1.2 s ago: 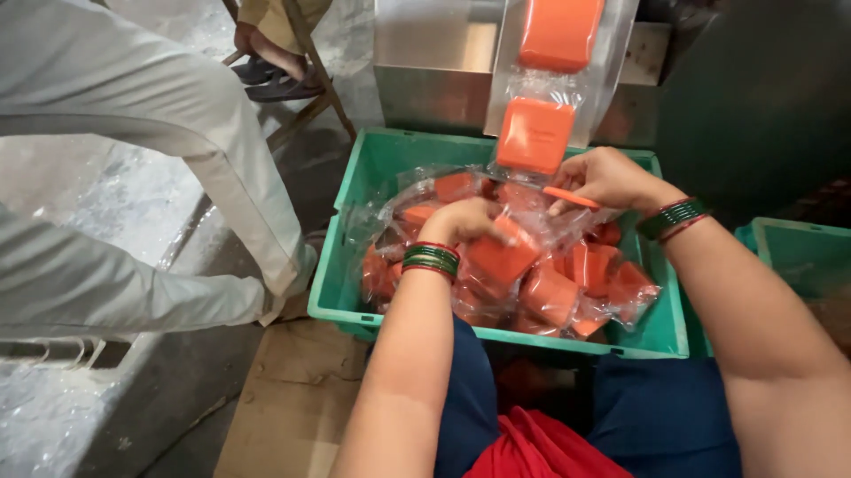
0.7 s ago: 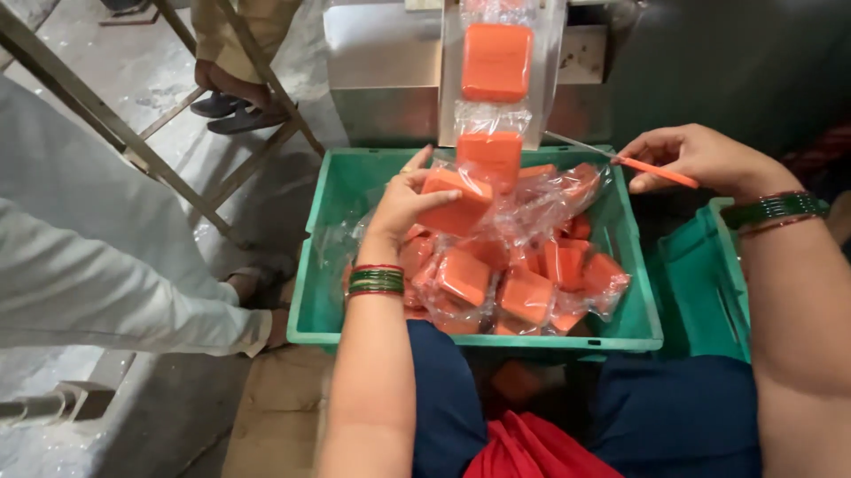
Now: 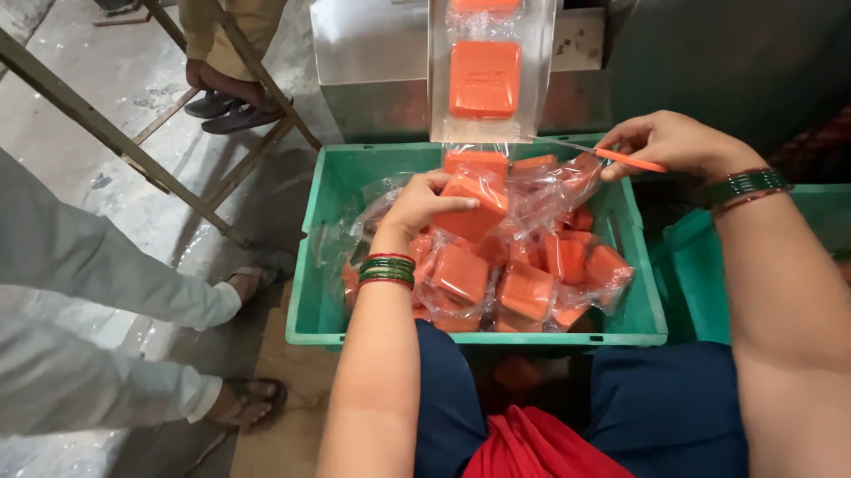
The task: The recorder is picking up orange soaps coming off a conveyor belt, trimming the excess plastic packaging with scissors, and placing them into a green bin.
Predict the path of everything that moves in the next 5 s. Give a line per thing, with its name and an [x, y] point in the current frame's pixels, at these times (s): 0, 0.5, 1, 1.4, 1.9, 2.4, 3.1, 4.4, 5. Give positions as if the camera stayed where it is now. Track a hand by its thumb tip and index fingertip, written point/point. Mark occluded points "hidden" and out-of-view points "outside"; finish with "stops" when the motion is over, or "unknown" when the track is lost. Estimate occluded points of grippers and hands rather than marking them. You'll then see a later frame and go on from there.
orange-handled scissors: [605, 155] [568, 155] [542, 170] [533, 170] [692, 167] [828, 328] [630, 171] [529, 177] [549, 169]
bunch of wrapped orange soaps: [472, 208] [479, 223] [474, 237] [470, 259] [615, 202] outside hidden hidden hidden
bunch of wrapped orange soaps: hidden hidden hidden [499, 30] [499, 30] [496, 158] [490, 182] [480, 221] [468, 237]
left hand: [472, 206]/[472, 192] [477, 224]/[482, 210] [479, 239]/[480, 226] [479, 255]/[469, 246] [565, 179]/[520, 132] [484, 164]/[455, 146] [488, 168]/[481, 165] [478, 207]/[479, 196] [469, 238]/[465, 221]
right hand: [607, 179]/[597, 157] [577, 177]/[568, 157] [547, 191]/[541, 174] [539, 194]/[533, 172] [620, 232]/[680, 101] [817, 329]/outside [633, 197]/[615, 160] [534, 193]/[524, 176] [555, 192]/[536, 166]

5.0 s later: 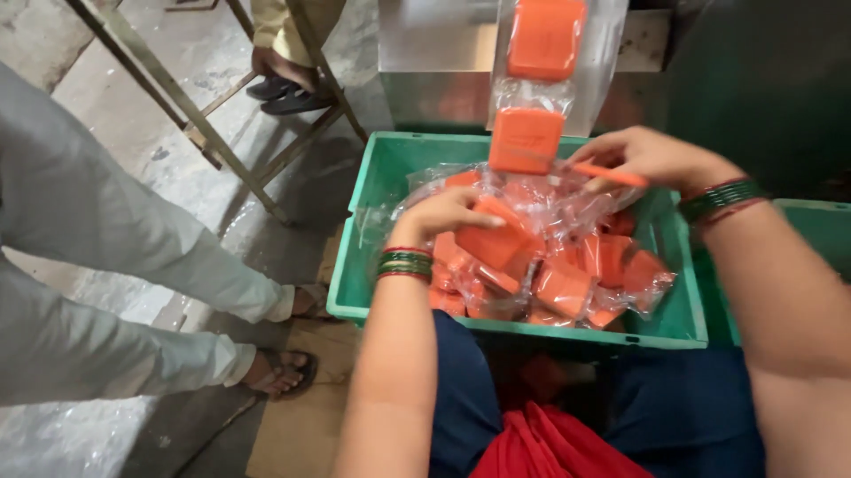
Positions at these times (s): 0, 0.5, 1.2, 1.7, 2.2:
orange-handled scissors: [585, 170] [666, 157] [615, 159] [576, 171] [561, 176]
bunch of wrapped orange soaps: [496, 234] [515, 193] [514, 216] [504, 230] [495, 232]
left hand: [497, 233]/[494, 217] [518, 189]/[514, 169] [516, 212]/[519, 196] [510, 226]/[476, 216] [499, 233]/[480, 226]
right hand: [590, 193]/[572, 167] [670, 183]/[659, 155] [622, 184]/[609, 152] [577, 193]/[570, 167] [560, 197]/[553, 177]

